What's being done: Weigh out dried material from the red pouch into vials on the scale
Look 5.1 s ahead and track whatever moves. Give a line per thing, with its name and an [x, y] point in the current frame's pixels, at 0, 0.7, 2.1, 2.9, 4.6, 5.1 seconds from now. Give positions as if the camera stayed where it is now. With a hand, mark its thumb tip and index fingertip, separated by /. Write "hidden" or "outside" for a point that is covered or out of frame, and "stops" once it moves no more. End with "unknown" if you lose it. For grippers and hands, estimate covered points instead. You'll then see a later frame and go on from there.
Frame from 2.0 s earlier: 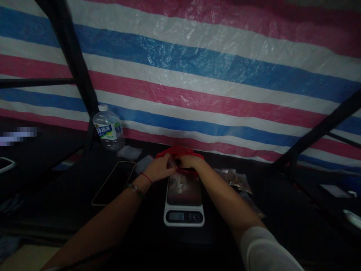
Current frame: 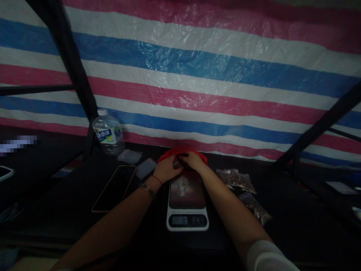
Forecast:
right hand: [181, 158]/[177, 156] [177, 161]/[174, 161] [177, 150]/[172, 153] [183, 155]/[178, 156] unknown

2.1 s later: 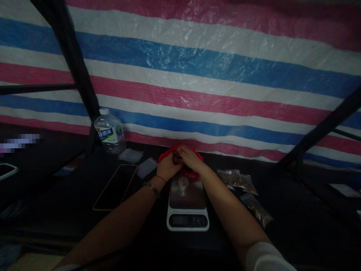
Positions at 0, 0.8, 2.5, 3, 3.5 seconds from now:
small clear zip bag: [177, 158] [176, 157] hidden hidden [150, 186]
right hand: [178, 150]/[173, 153] [183, 155]/[179, 156] unknown

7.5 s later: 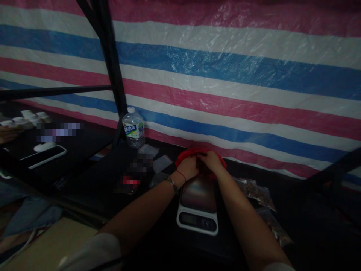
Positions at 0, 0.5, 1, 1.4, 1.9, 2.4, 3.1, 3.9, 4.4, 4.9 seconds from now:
right hand: [199, 156]/[196, 154] [196, 163]/[192, 162] [196, 161]/[192, 160] [195, 160]/[191, 158] [193, 159]/[187, 159] [194, 157]/[189, 157] [193, 168]/[190, 165] [196, 165]/[192, 159] [196, 156]/[195, 155] [193, 158]/[189, 156]

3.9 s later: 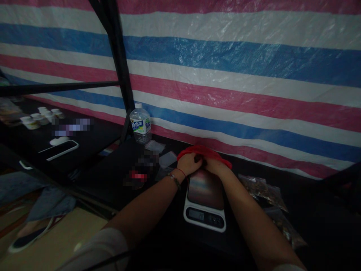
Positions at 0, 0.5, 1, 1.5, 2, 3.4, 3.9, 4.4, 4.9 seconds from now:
left hand: [201, 160]/[198, 158] [203, 163]/[202, 161] [201, 161]/[202, 156] [201, 161]/[202, 156] [202, 161]/[202, 156] [199, 160]/[202, 153] stops
right hand: [202, 161]/[198, 156] [202, 153]/[201, 152] [199, 154]/[195, 152] [200, 156]/[196, 155] [199, 153]/[197, 153] [199, 156]/[195, 152] [200, 156]/[196, 154] [201, 153]/[199, 151] [208, 153]/[200, 153]

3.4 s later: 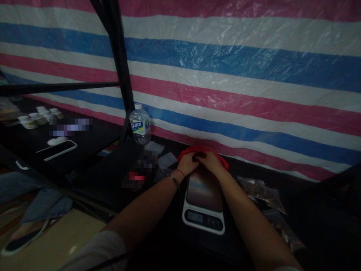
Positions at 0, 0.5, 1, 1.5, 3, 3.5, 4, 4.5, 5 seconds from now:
small clear zip bag: [162, 175] [162, 175] [162, 175] [162, 175] [172, 176] [173, 171] [195, 158] [199, 161] [198, 161]
small clear vial: [196, 158] [196, 158] [196, 157] [197, 157] [204, 183] stops
left hand: [198, 161]/[202, 155] [199, 162]/[202, 155] [199, 161]/[201, 153] [199, 161]/[200, 154] [176, 188]/[182, 170] [178, 179]/[182, 166] [201, 164]/[202, 160] [204, 168]/[206, 152] [202, 169]/[202, 154]
right hand: [198, 157]/[194, 154] [199, 157]/[195, 155] [201, 154]/[198, 153] [207, 154]/[200, 154] [201, 166]/[196, 164] [203, 164]/[198, 162] [203, 156]/[199, 157] [200, 163]/[197, 163] [204, 160]/[198, 159]

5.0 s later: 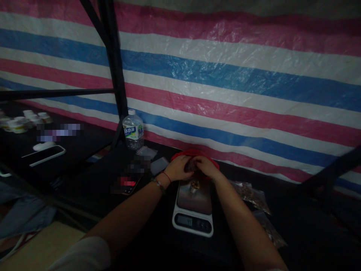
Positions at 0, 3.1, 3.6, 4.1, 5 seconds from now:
small clear zip bag: [190, 166] [173, 181] [173, 180] [173, 179] [189, 164]
small clear vial: [195, 186] [185, 162] [198, 188] stops
left hand: [193, 173]/[194, 159] [189, 167]/[187, 158] [198, 197]/[207, 179] [172, 190]/[183, 174] [194, 169]/[194, 154]

